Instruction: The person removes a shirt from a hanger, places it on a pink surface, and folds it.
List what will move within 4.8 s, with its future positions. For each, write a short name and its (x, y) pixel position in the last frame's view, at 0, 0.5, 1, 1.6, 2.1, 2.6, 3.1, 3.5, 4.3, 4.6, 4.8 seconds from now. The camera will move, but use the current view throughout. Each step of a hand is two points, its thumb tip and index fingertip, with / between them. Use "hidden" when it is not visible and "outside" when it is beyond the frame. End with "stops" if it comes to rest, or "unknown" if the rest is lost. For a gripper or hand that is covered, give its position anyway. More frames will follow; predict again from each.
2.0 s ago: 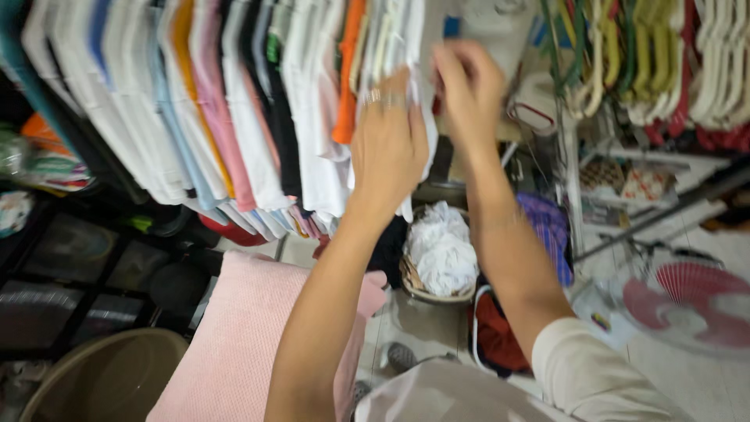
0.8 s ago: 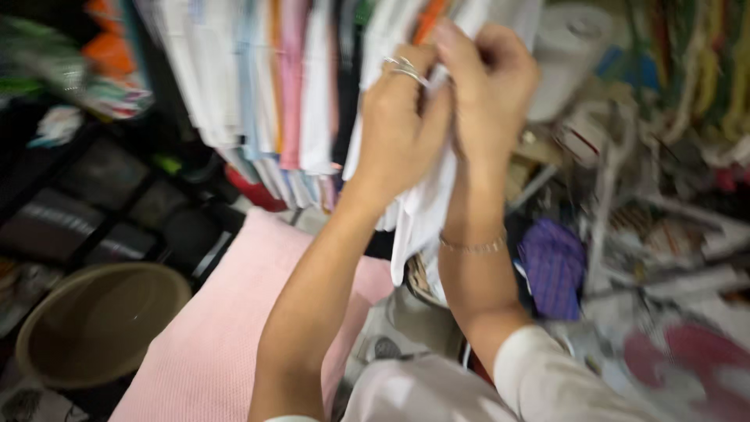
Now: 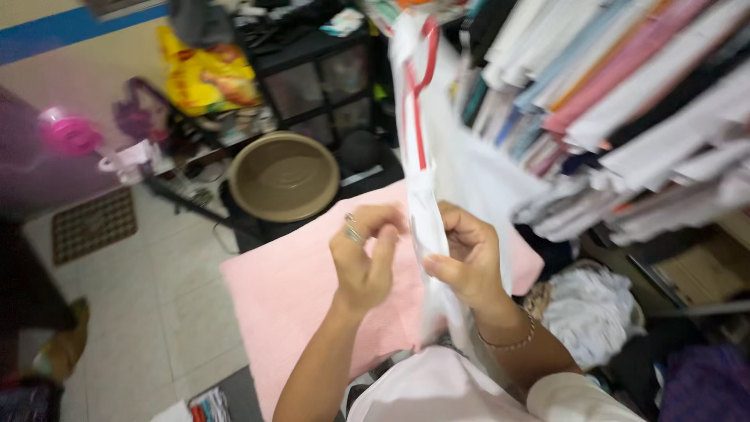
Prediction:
white printed T-shirt: (451, 176) (291, 279) (302, 283) (316, 281) (338, 274) (331, 284) (347, 272) (364, 283) stops
red plastic hanger: (416, 100) (289, 255) (296, 243) (339, 246) (326, 267) (323, 251) (252, 220) (330, 242) (726, 222) outside outside
left hand: (389, 227)/(396, 219) (257, 252)/(187, 227) (226, 259)/(204, 241) (237, 258)/(248, 253) (283, 277)/(289, 267) (315, 264)/(310, 245) (187, 220)/(200, 197) (271, 228)/(283, 211) (675, 336)/(668, 244) outside outside
right hand: (427, 258)/(426, 236) (381, 316)/(381, 303) (366, 258)/(371, 256) (347, 257)/(356, 247) (355, 269)/(365, 263) (360, 255)/(360, 254) (380, 243)/(388, 246) (416, 248)/(411, 249) (624, 345)/(639, 328) outside outside

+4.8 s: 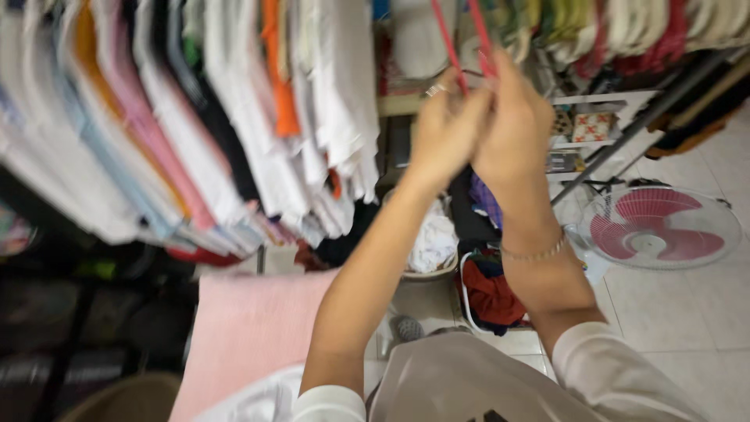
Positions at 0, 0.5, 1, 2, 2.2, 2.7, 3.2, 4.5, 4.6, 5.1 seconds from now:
white printed T-shirt: (255, 402) (255, 402) (255, 402) (241, 396) (235, 405) outside outside outside outside outside
red plastic hanger: (469, 35) (462, 18) (455, 0) hidden hidden hidden hidden hidden hidden hidden
left hand: (484, 90)/(466, 69) outside (445, 32)/(438, 16) (280, 391)/(253, 395) (266, 410)/(254, 411) outside outside outside outside outside
right hand: (478, 88)/(496, 50) outside (466, 58)/(481, 24) (291, 344)/(281, 320) (279, 363)/(273, 350) (234, 369)/(228, 366) (297, 385)/(284, 380) (232, 401)/(221, 400) (231, 377)/(219, 380) (243, 379)/(236, 382)

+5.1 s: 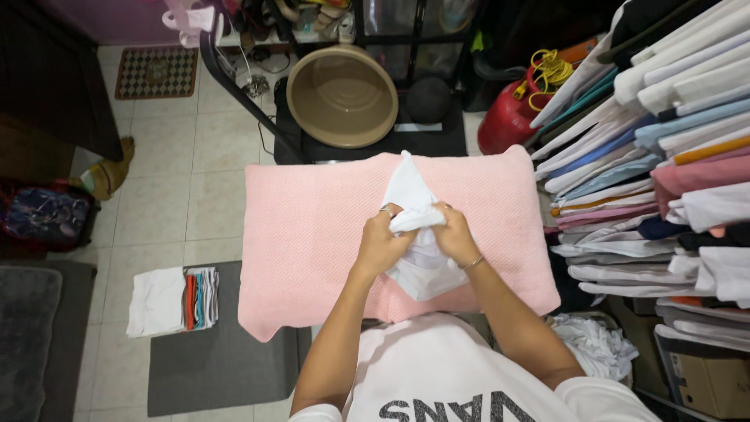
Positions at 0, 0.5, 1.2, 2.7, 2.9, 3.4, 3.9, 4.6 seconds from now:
white printed T-shirt: (418, 229) (419, 223) (414, 226) (415, 221) (414, 229) (431, 236) (402, 231) (408, 240)
left hand: (402, 227)/(403, 219) (397, 213)/(395, 206) (390, 186)/(420, 198) (332, 205)/(323, 205) (356, 197)/(353, 193) (416, 220)/(413, 204) (371, 195)/(372, 189) (370, 203)/(375, 192)
right hand: (427, 218)/(421, 212) (439, 207)/(428, 201) (446, 189)/(441, 190) (542, 192)/(537, 200) (487, 235)/(498, 232) (440, 214)/(429, 206) (407, 242)/(416, 226) (412, 227)/(408, 225)

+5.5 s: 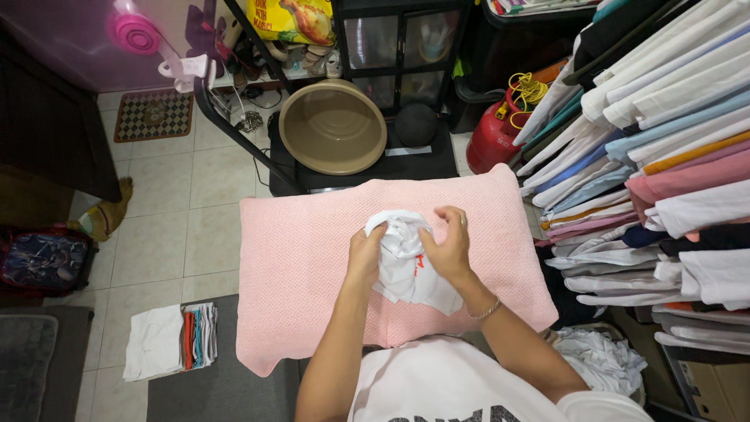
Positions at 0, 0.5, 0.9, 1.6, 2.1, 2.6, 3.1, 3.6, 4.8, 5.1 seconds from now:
white printed T-shirt: (410, 260) (408, 263) (411, 260) (417, 263) (416, 259) (429, 224) (422, 222) (409, 231) (418, 242) (416, 236)
left hand: (385, 224)/(391, 223) (381, 224)/(389, 225) (392, 234)/(383, 224) (405, 203)/(396, 204) (399, 216)/(394, 201) (362, 230)/(361, 215) (364, 223)/(380, 211) (361, 241)/(366, 241) (385, 231)/(387, 240) (346, 211)/(357, 214)
right hand: (424, 230)/(438, 212) (432, 227)/(418, 225) (431, 219)/(418, 224) (439, 216)/(436, 207) (452, 213)/(439, 214) (548, 187)/(544, 183) (509, 177)/(501, 168) (446, 230)/(440, 227) (462, 227)/(457, 228) (481, 198)/(461, 197)

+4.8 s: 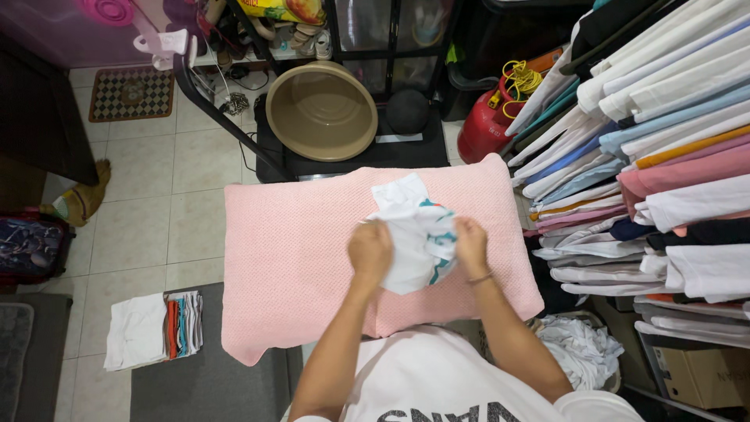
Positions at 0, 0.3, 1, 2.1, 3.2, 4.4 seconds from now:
white printed T-shirt: (412, 234) (412, 228) (415, 244) (411, 241) (435, 229) (404, 235)
left hand: (380, 223)/(382, 232) (341, 202)/(353, 205) (404, 233)/(398, 224) (386, 203)/(387, 199) (380, 211)/(376, 207) (371, 240)/(361, 237)
right hand: (457, 220)/(452, 221) (478, 191)/(458, 190) (443, 226)/(459, 225) (430, 244)/(440, 247) (499, 193)/(490, 204) (447, 224)/(451, 222)

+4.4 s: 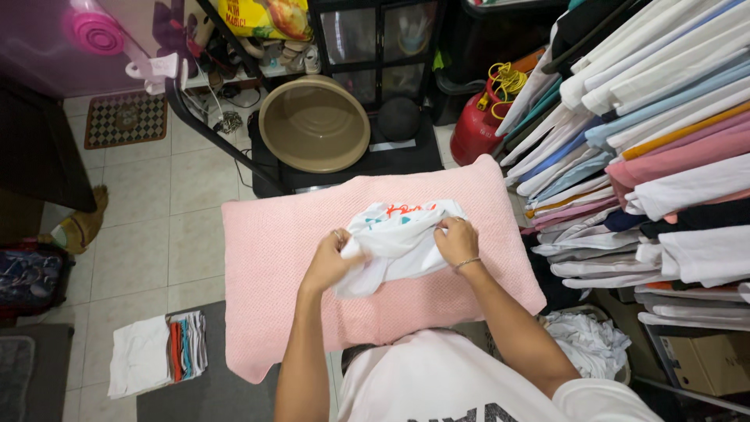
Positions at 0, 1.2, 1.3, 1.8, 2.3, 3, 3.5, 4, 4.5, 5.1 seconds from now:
white printed T-shirt: (396, 244) (407, 250) (406, 251) (407, 250) (412, 229) (323, 226) (423, 255) (433, 268) (398, 252) (394, 235)
left hand: (363, 251)/(353, 248) (376, 235)/(379, 223) (373, 237)/(373, 230) (373, 250)/(374, 237) (339, 252)/(336, 247) (202, 237)/(219, 245) (459, 291)/(466, 275) (389, 234)/(371, 222) (295, 217)/(281, 213) (318, 178)/(293, 161)
right hand: (439, 230)/(442, 228) (407, 235)/(399, 222) (409, 237)/(401, 227) (407, 236)/(401, 219) (467, 174)/(460, 161) (427, 146)/(419, 140) (504, 189)/(496, 187) (496, 200)/(496, 193) (451, 183)/(446, 183) (460, 161)/(460, 159)

